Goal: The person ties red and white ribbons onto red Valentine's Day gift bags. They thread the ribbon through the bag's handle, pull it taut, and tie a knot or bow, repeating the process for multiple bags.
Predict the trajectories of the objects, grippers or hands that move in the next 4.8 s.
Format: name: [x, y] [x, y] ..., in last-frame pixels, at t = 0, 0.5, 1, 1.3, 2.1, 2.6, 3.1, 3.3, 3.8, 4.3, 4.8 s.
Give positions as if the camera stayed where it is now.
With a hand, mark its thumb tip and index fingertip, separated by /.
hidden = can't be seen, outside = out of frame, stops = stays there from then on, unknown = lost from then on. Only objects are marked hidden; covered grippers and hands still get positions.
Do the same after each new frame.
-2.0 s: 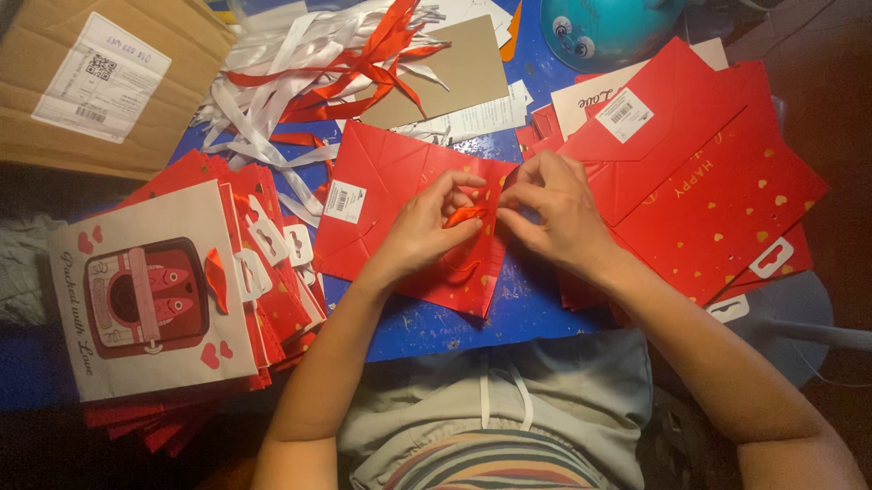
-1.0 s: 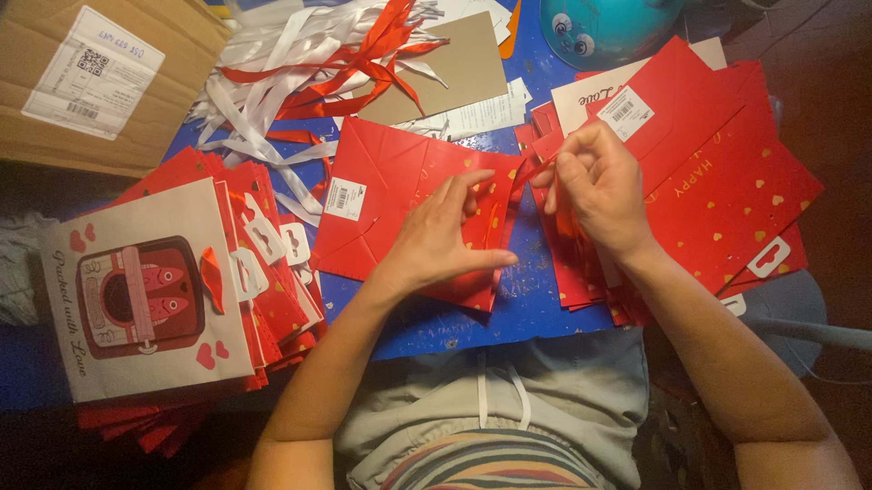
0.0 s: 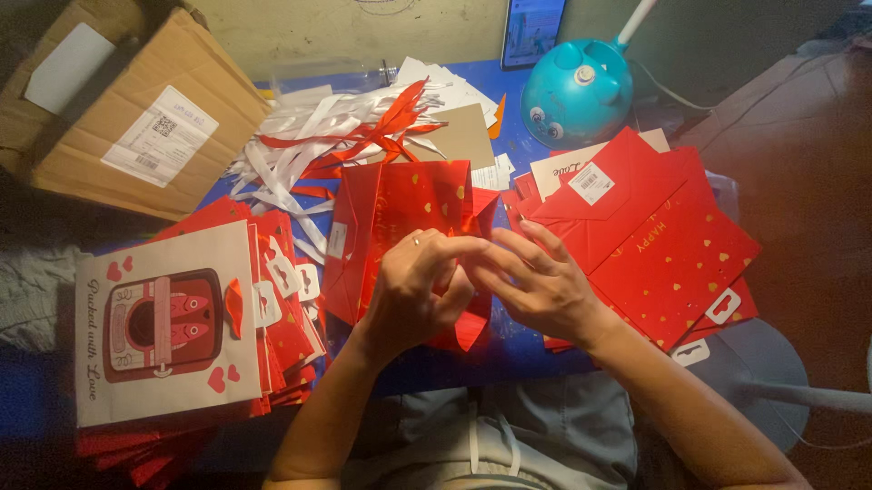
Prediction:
red Valentine's gift bag with gold hearts: [409, 245] [418, 259] [434, 252] [451, 282] [435, 276] [434, 272] [420, 282] [416, 285] [404, 286] [400, 289] [410, 277]
red satin ribbon: [471, 229] hidden hidden hidden hidden [520, 301] [520, 301] [520, 301] [520, 301] hidden hidden
red satin ribbon: hidden hidden hidden [361, 169] [410, 178] [607, 243] [526, 250] [565, 263] [589, 332] [558, 347] [558, 356]
left hand: [462, 269]/[475, 245] [468, 275]/[490, 253] [464, 256]/[470, 255] [418, 182]/[422, 163] [512, 224]/[508, 219] [510, 236]/[500, 208] [519, 293]/[509, 236] [515, 290]/[512, 238] [492, 283]/[476, 229] [470, 279]/[467, 245] [467, 267]/[464, 243]
right hand: [498, 275]/[478, 265] [491, 305]/[479, 292] [513, 248]/[501, 230] [509, 263]/[523, 250] [525, 225]/[516, 202] [718, 231]/[718, 233] [532, 244]/[531, 242] [589, 226]/[566, 218] [548, 229]/[552, 224] [488, 282]/[490, 276] [491, 283]/[493, 278]

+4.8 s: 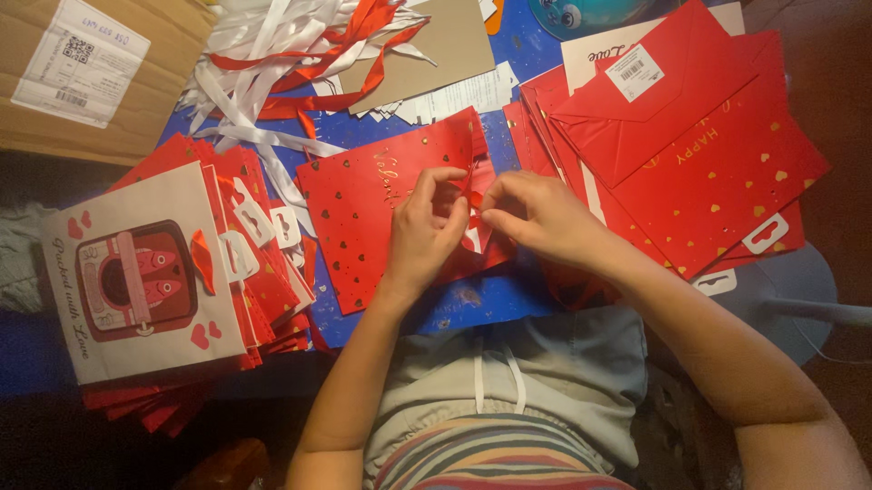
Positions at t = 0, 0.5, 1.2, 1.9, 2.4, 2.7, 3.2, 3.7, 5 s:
red Valentine's gift bag with gold hearts: [399, 215] [403, 215] [404, 210] [414, 176] [412, 174] [412, 179] [408, 184] [408, 185] [423, 212]
red satin ribbon: [565, 293] [571, 301] [567, 308] [502, 195] [459, 167] [456, 156] [465, 165] [430, 154] [363, 150]
left hand: [463, 200]/[459, 172] [462, 202]/[465, 206] [473, 219]/[475, 203] [477, 190]/[471, 168] [449, 157]/[446, 155] [480, 192]/[470, 181] [470, 181]/[471, 173] [451, 161]/[456, 159] [320, 125]/[339, 113]
right hand: [491, 216]/[493, 210] [484, 223]/[488, 218] [479, 207]/[496, 208] [502, 177]/[502, 187] [501, 177]/[502, 190] [501, 176]/[502, 192] [493, 194]/[497, 207] [496, 189]/[506, 206] [513, 233]/[539, 227]

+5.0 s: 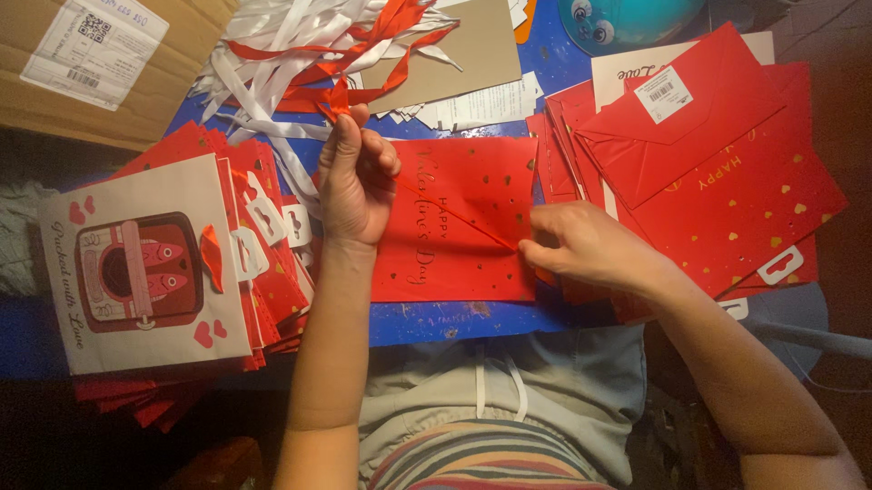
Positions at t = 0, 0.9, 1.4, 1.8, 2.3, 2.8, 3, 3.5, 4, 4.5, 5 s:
red Valentine's gift bag with gold hearts: [436, 219] [426, 229] [426, 231] [424, 229] [424, 229] [425, 231] [428, 237] stops
red satin ribbon: [381, 152] [440, 253] [444, 261] [446, 262] [446, 262] [447, 263] [443, 265] [446, 260] [445, 258] [457, 246] [469, 228]
left hand: [340, 124]/[360, 113] [475, 184]/[459, 197] [479, 188]/[463, 199] [484, 191]/[463, 197] [480, 193]/[460, 200] [494, 192]/[470, 191] [496, 193]/[477, 192] [487, 180]/[471, 202] [486, 182]/[483, 190] [490, 190]/[490, 191] [478, 183]/[486, 179]
right hand: [526, 247]/[552, 243] [518, 214]/[512, 183] [515, 217]/[513, 184] [513, 215]/[512, 177] [513, 215]/[512, 172] [518, 213]/[502, 180] [512, 209]/[495, 205] [543, 175]/[527, 177] [528, 187]/[522, 168] [538, 203]/[532, 175] [531, 217]/[529, 179]

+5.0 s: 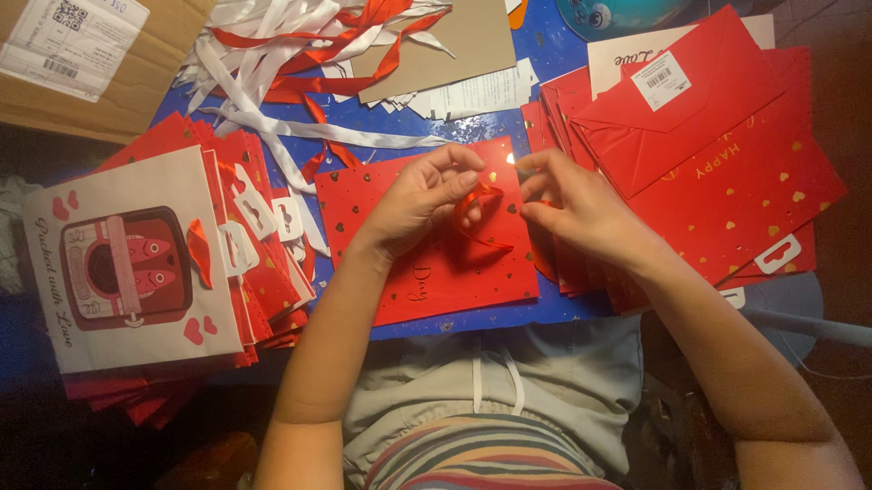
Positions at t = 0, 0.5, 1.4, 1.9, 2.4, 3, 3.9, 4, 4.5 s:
red Valentine's gift bag with gold hearts: [428, 231] [436, 233] [454, 212] [452, 211] [451, 212] [452, 213] [453, 209] stops
red satin ribbon: [463, 220] [472, 198] [512, 205] [514, 196] [519, 203] [527, 203] [530, 205] [527, 200] [524, 188]
left hand: [472, 174]/[480, 170] [448, 152]/[460, 148] [497, 196]/[504, 182] [510, 225]/[513, 173] [508, 234]/[521, 182] [507, 229]/[521, 193] [530, 201]/[513, 167] [540, 212]/[520, 174] [521, 194]/[509, 182]
right hand: [526, 209]/[525, 170] [549, 191]/[544, 172] [605, 151]/[614, 127] [622, 141]/[638, 121] [666, 134]/[685, 112] [690, 137]/[716, 123] [560, 184]/[567, 171] [559, 182]/[567, 173] [548, 167]/[559, 162]

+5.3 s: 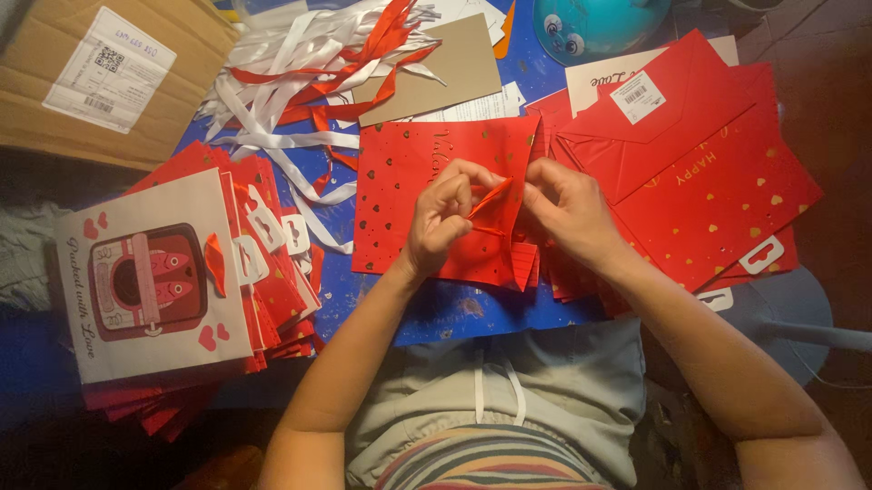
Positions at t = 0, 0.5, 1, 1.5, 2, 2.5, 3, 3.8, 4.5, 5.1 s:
red Valentine's gift bag with gold hearts: [444, 201] [421, 208] [423, 210] [425, 214] [428, 211] [423, 205] [475, 241] [199, 241] [151, 196] [179, 235]
red satin ribbon: [488, 207] [476, 204] [483, 203] [488, 219] [500, 202] [511, 204] hidden hidden hidden [248, 196]
left hand: [461, 225]/[453, 219] [484, 203]/[481, 185] [490, 199]/[481, 185] [493, 200]/[484, 192] [504, 207]/[484, 186] [487, 202]/[482, 173] [499, 264]/[498, 238] [179, 363]/[159, 326] [208, 231]/[163, 185] [536, 203]/[534, 163]
right hand: [522, 187]/[527, 192] [506, 204]/[506, 201] [513, 194]/[507, 196] [512, 195]/[505, 183] [538, 179]/[531, 178] [501, 203]/[494, 198] [503, 274]/[485, 261] [327, 406]/[283, 383] [297, 326]/[255, 277] [555, 200]/[619, 120]

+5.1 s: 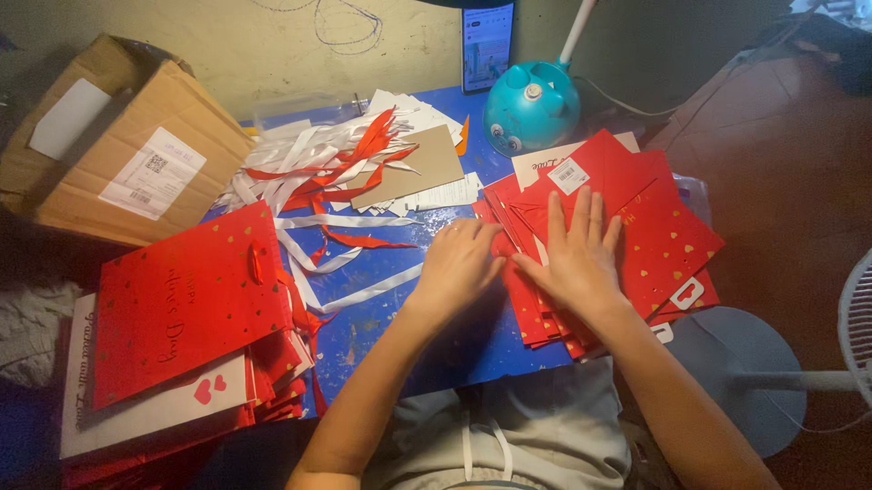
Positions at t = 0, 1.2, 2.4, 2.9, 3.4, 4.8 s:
red gift bag with white hang tag: [613, 231] [583, 242] [461, 272] [462, 271] [462, 274] [416, 272]
white satin ribbon: [347, 220] [342, 220] [416, 246] [519, 239] [575, 252] [520, 290]
left hand: [500, 263]/[495, 230] [397, 238]/[388, 224] [507, 249]/[502, 246] [515, 258]/[505, 254] [547, 303]/[544, 250] [497, 279]/[487, 226]
right hand: [517, 260]/[557, 194] [503, 265]/[509, 223] [528, 240]/[518, 232] [604, 201]/[590, 204] [663, 183]/[642, 186] [512, 242]/[508, 232]

